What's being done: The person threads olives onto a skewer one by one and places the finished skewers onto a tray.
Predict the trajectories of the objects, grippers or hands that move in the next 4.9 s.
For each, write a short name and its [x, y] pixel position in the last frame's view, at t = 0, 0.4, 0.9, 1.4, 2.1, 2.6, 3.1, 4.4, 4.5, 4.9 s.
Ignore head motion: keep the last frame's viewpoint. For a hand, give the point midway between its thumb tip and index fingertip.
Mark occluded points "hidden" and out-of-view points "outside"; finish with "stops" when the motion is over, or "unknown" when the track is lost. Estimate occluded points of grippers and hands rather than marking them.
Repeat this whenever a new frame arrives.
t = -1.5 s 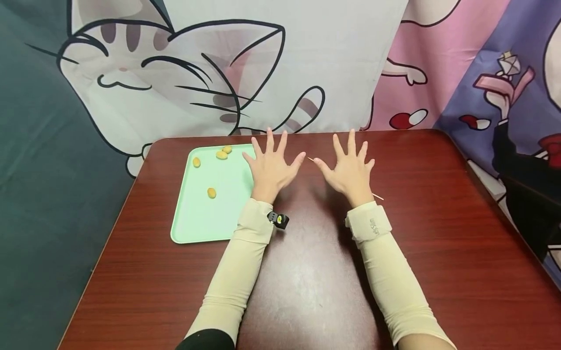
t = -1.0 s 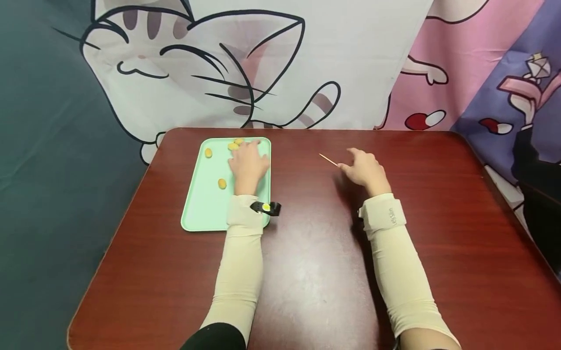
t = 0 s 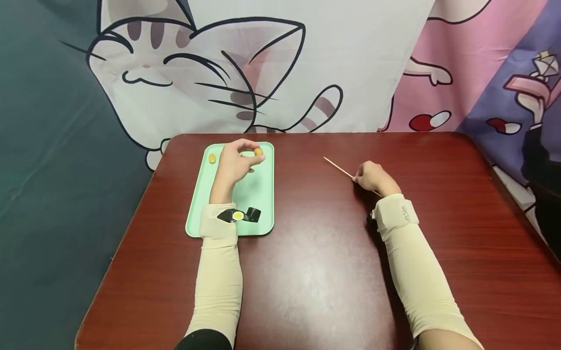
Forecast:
yellow-green olive: [259, 152] [286, 135] [297, 133] [289, 127] [294, 135] [293, 136] [295, 144] [304, 124] [306, 118] [302, 112]
wooden skewer: [357, 180] [371, 153] [380, 141] [376, 141] [379, 146] [378, 150] [380, 151] [369, 148] [368, 140] [368, 134]
left hand: [261, 151] [287, 135] [298, 137] [286, 131] [290, 145] [292, 149] [295, 152] [305, 126] [306, 119] [299, 111]
right hand: [356, 180] [367, 155] [374, 147] [376, 151] [386, 159] [385, 163] [387, 164] [369, 156] [366, 149] [367, 142]

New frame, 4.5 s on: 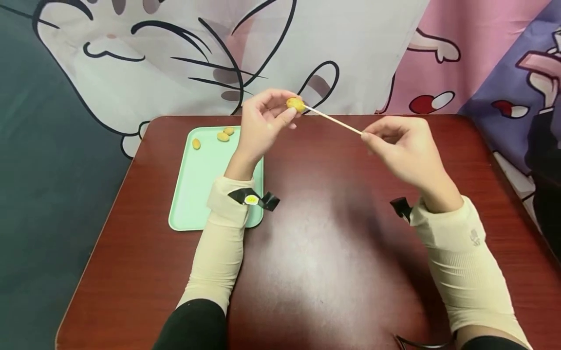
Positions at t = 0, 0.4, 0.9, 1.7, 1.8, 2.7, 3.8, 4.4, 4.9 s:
yellow-green olive: [295, 104] [291, 96] [291, 102] [293, 105] [293, 106] [294, 118] stops
wooden skewer: [370, 137] [371, 131] [367, 132] [372, 138] [373, 139] [373, 147] [355, 154] [345, 167] [351, 157]
left hand: [297, 104] [289, 94] [286, 96] [290, 104] [290, 105] [294, 117] [292, 120] stops
right hand: [364, 138] [366, 130] [361, 132] [367, 137] [367, 137] [368, 145] [349, 155] [339, 162] [344, 155]

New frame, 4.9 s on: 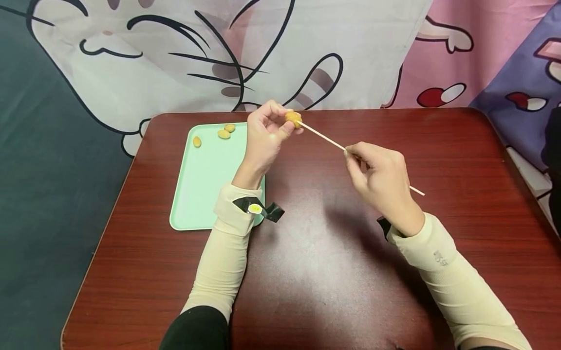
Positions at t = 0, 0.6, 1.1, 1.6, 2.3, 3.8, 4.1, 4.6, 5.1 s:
yellow-green olive: [293, 119] [292, 120] [290, 118] [292, 118] [301, 121] [305, 120] [306, 122] [314, 118] [315, 117]
wooden skewer: [354, 156] [348, 162] [348, 150] [344, 162] [342, 146] [344, 154] [345, 154] [345, 158] [340, 162]
left hand: [292, 121] [293, 120] [289, 118] [291, 120] [301, 120] [312, 122] [310, 124] [316, 118] [312, 116]
right hand: [347, 154] [341, 158] [343, 149] [337, 159] [335, 143] [340, 151] [339, 152] [339, 154] [334, 158]

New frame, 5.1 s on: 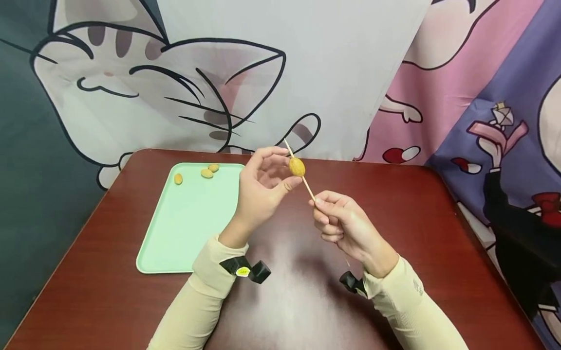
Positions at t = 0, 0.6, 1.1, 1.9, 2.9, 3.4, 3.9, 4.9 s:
yellow-green olive: [297, 167] [284, 166] [278, 171] [278, 175] [281, 171] [282, 173] [277, 177] [280, 183]
wooden skewer: [318, 209] [321, 209] [354, 209] [358, 213] [362, 215] [361, 216] [364, 221] [339, 227]
left hand: [295, 167] [289, 167] [282, 173] [277, 177] [281, 169] [281, 170] [277, 176] [279, 183]
right hand: [313, 205] [315, 205] [347, 210] [353, 215] [356, 214] [356, 216] [356, 222] [329, 226]

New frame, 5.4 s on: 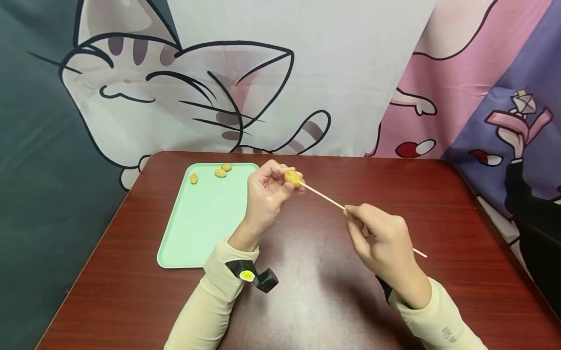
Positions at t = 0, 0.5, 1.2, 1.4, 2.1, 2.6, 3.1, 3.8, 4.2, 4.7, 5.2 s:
yellow-green olive: [293, 179] [305, 185] [306, 186] [304, 188] [307, 190] [282, 177] [274, 171] [287, 172] [285, 174] [286, 176] [284, 182]
wooden skewer: [355, 215] [343, 210] [343, 212] [342, 213] [339, 211] [361, 198] [363, 212] [364, 215] [366, 216] [367, 219] [361, 226]
left hand: [292, 181] [304, 185] [306, 186] [305, 188] [310, 190] [288, 179] [271, 169] [285, 173] [281, 173] [281, 176] [281, 184]
right hand: [346, 217] [335, 211] [335, 213] [332, 214] [330, 212] [352, 200] [356, 213] [356, 216] [358, 218] [359, 221] [352, 227]

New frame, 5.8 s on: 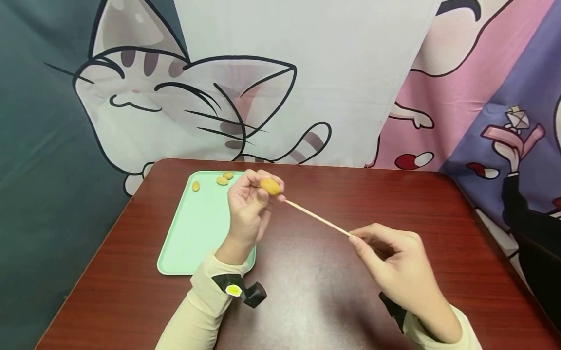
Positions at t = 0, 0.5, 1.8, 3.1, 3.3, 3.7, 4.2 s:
yellow-green olive: [270, 187] [277, 185] [282, 198] [282, 201] [279, 196] [280, 194] [280, 200]
wooden skewer: [359, 240] [359, 231] [347, 242] [341, 245] [341, 237] [346, 234] [341, 245]
left hand: [267, 187] [273, 183] [280, 199] [280, 204] [277, 198] [277, 198] [277, 203]
right hand: [351, 241] [352, 231] [338, 242] [333, 243] [332, 238] [338, 235] [331, 245]

